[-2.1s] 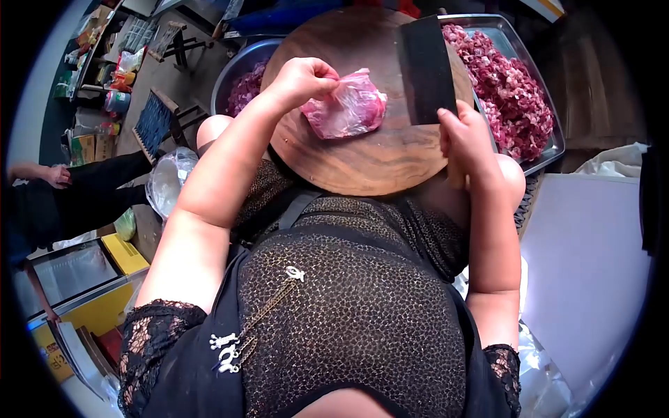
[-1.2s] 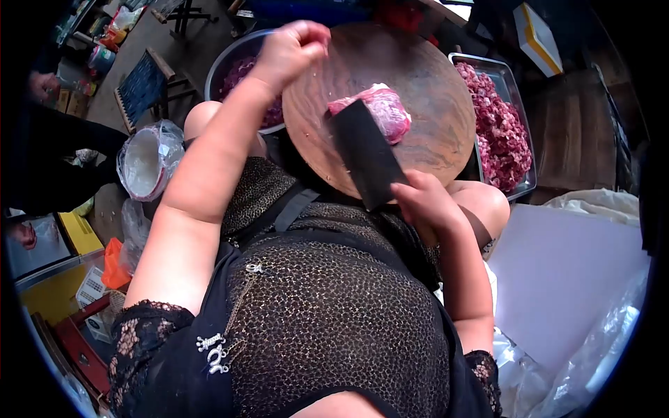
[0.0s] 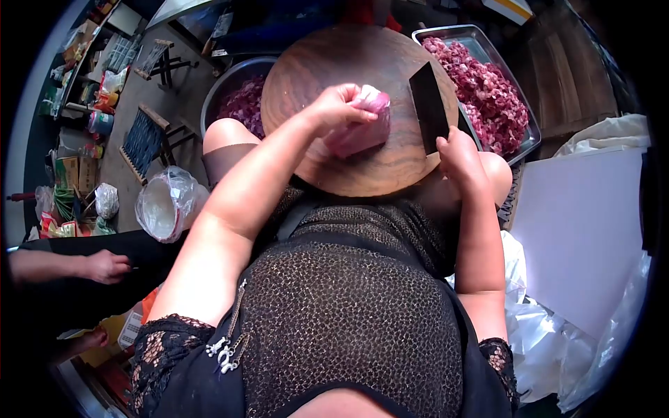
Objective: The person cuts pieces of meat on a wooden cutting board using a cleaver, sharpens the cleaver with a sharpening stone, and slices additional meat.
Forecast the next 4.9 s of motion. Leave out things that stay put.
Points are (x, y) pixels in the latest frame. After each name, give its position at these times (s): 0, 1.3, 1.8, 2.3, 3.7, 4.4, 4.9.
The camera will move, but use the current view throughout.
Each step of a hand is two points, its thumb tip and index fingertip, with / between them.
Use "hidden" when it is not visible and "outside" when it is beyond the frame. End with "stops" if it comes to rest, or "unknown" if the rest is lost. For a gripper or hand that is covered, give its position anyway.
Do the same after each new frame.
dark-bladed cleaver: (430, 108) (383, 124) (384, 125) (354, 115) (362, 126) (357, 77) (333, 91)
fatty pink chunk of meat: (361, 122) (340, 123) (340, 123) (321, 115) (320, 107) (334, 112) (324, 119)
left hand: (374, 119)/(361, 105) (351, 148)/(352, 133) (340, 153)/(347, 144) (340, 139)/(334, 132) (332, 136)/(330, 125) (330, 106)/(314, 92) (316, 114)/(313, 116)
right hand: (440, 139)/(444, 142) (404, 159)/(408, 154) (400, 173)/(401, 166) (366, 156)/(374, 154) (380, 163)/(388, 162) (376, 113)/(379, 117) (365, 115)/(372, 115)

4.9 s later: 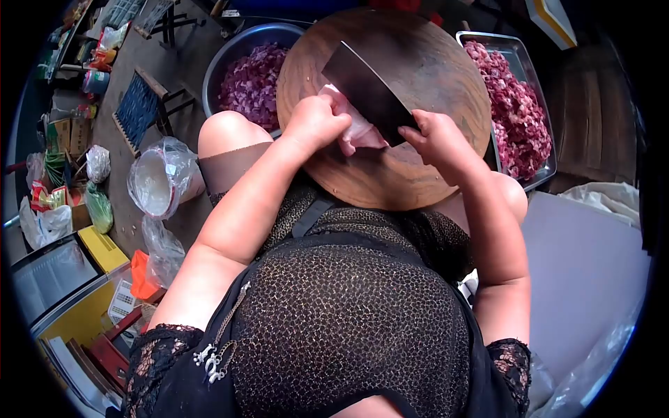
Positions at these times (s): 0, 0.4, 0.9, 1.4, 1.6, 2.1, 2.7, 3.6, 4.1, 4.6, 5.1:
dark-bladed cleaver: (371, 94) (310, 51) (397, 102) (405, 113) (393, 108) (365, 88) (386, 84) (360, 45) (389, 120) (369, 133) (370, 69)
fatty pink chunk of meat: (353, 123) (359, 120) (350, 107) (353, 110) (351, 110) (338, 108) (352, 125) (349, 124) (346, 119) (339, 115) (341, 129)
left hand: (345, 116)/(340, 115) (348, 121)/(343, 119) (368, 139)/(383, 120) (349, 142)/(357, 136) (345, 142)/(353, 135) (348, 144)/(351, 136) (347, 123)/(328, 111) (320, 138)/(316, 130) (349, 152)/(357, 140) (330, 147)/(337, 135) (321, 162)/(329, 150)
right hand: (403, 132)/(410, 132) (337, 75)/(349, 77) (424, 143)/(431, 145) (428, 162)/(433, 160) (420, 150)/(425, 147) (386, 127)/(394, 129) (400, 133)/(405, 138) (371, 79)/(380, 78) (404, 162)/(409, 165) (384, 180)/(392, 179) (379, 107)/(386, 109)

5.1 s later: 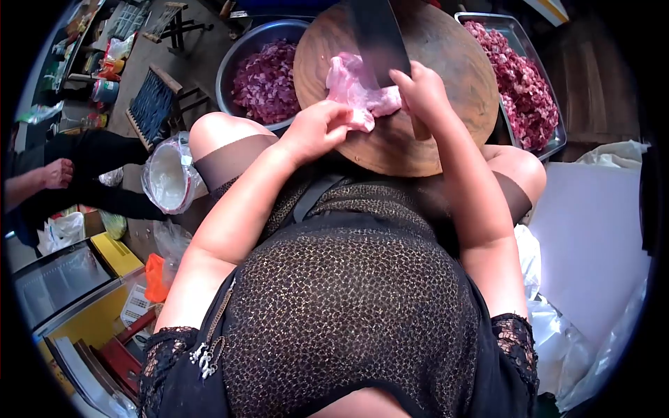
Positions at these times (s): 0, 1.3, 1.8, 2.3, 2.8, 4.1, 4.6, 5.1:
dark-bladed cleaver: (380, 40) (361, 48) (339, 67) (355, 42) (352, 81) (371, 95) (332, 62) (412, 50)
fatty pink chunk of meat: (359, 94) (353, 97) (362, 92) (355, 98) (366, 89) (370, 86) (365, 73) (395, 74)
left hand: (341, 127)/(348, 115) (330, 79)/(325, 77) (333, 69)/(334, 84) (330, 95)/(330, 99) (335, 98)/(328, 99) (343, 110)/(335, 85) (348, 114)/(345, 96) (378, 77)/(384, 58)
right hand: (392, 72)/(398, 76) (382, 83)/(396, 87) (378, 95)/(388, 96) (377, 69)/(389, 73) (394, 113)/(401, 111) (409, 131)/(417, 131) (362, 83)/(366, 68) (451, 79)/(450, 83)

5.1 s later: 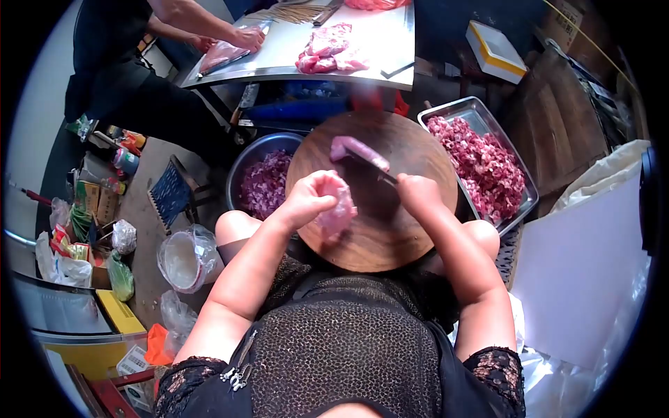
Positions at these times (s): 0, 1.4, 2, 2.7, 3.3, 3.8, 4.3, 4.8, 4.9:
dark-bladed cleaver: (371, 167) (409, 168) (324, 240) (331, 230) (328, 234) (342, 227) (386, 179) (429, 149) (394, 169)
lean dark-pink slice of meat: (336, 206) (371, 144) stops
gray sharpening stone: (397, 69) (316, 186) (290, 192) (295, 178) (293, 173) (307, 177) (354, 201) (372, 231) (360, 210)
left hand: (337, 200)/(340, 185) (317, 174)/(319, 149) (257, 178)/(303, 165) (262, 168)/(311, 154) (256, 159)/(305, 144) (265, 160)/(317, 145) (309, 170)/(366, 171) (331, 188)/(394, 198) (317, 174)/(377, 179)
right hand: (404, 186)/(404, 189) (414, 204)/(411, 201) (358, 281)/(349, 264) (365, 281)/(360, 279) (364, 291)/(355, 273) (364, 277)/(362, 250) (391, 230)/(396, 202) (424, 211)/(428, 195) (404, 231)/(412, 204)

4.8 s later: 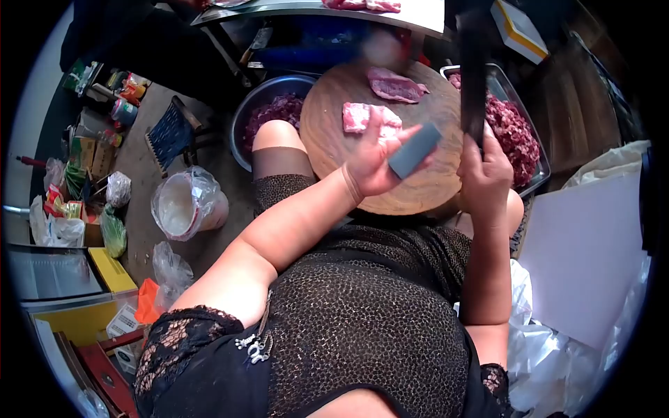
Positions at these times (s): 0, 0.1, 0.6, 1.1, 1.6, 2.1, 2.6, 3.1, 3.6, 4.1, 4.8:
dark-bladed cleaver: (474, 78) (438, 92) (466, 76) (441, 111) (432, 151) (427, 157) (500, 75) (481, 83) (454, 111) (452, 114) (451, 115)
fatty pink chunk of meat: (370, 121) (370, 121) (370, 121) (370, 121) (370, 121) (370, 121) (370, 121) (370, 121) (393, 128) (383, 133) (379, 148)
gray sharpening stone: (415, 150) (401, 128) (408, 150) (401, 143) (403, 102) (396, 90) (428, 73) hidden hidden hidden hidden
left hand: (365, 106)/(430, 128) (347, 93)/(412, 106) (359, 107)/(422, 124) (360, 87)/(428, 111) (354, 76)/(419, 86) (345, 65)/(405, 69) (433, 62)/(436, 63) (426, 11)/(417, 1) (376, 140)/(369, 135) (369, 139)/(360, 127) (377, 136)/(375, 130)
right hand: (466, 140)/(468, 127) (444, 159)/(454, 130) (462, 149)/(455, 137) (462, 170)/(457, 175) (460, 224)/(452, 227) (440, 212)/(446, 184) (496, 117)/(492, 118) (483, 112)/(479, 114) (462, 139)/(458, 141) (461, 141)/(457, 145) (460, 141)/(464, 148)

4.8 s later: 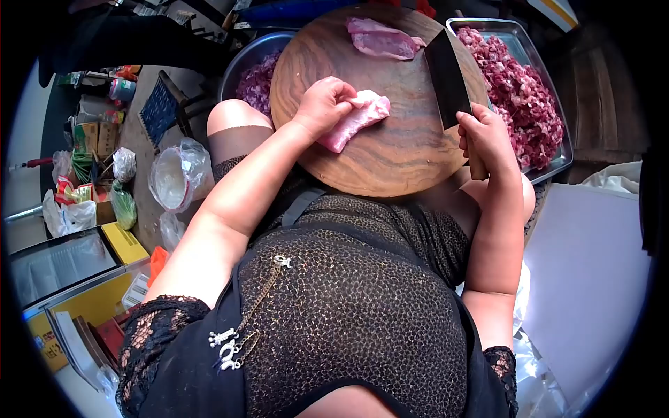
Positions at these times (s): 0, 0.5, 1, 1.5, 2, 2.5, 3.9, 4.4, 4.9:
dark-bladed cleaver: (447, 79) (445, 69) (383, 109) (375, 102) (337, 81) (406, 81) (385, 111) (343, 84) (428, 92)
fatty pink chunk of meat: (355, 118) (358, 95) (366, 102) (362, 102) (362, 102) (362, 102) (362, 102) (362, 102) (357, 110)
left hand: (353, 102)/(352, 95) (378, 117)/(379, 103) (364, 127)/(377, 114) (365, 122)/(381, 108) (362, 121)/(379, 107) (361, 125)/(372, 111) (360, 120)/(382, 107) (359, 121)/(380, 108) (359, 130)/(375, 115)
right hand: (458, 113)/(463, 124) (455, 115)/(451, 112) (416, 149)/(414, 128) (415, 132)/(420, 133) (388, 108)/(391, 111) (432, 122)/(439, 125) (431, 143)/(438, 147) (398, 113)/(399, 114) (454, 145)/(460, 146)

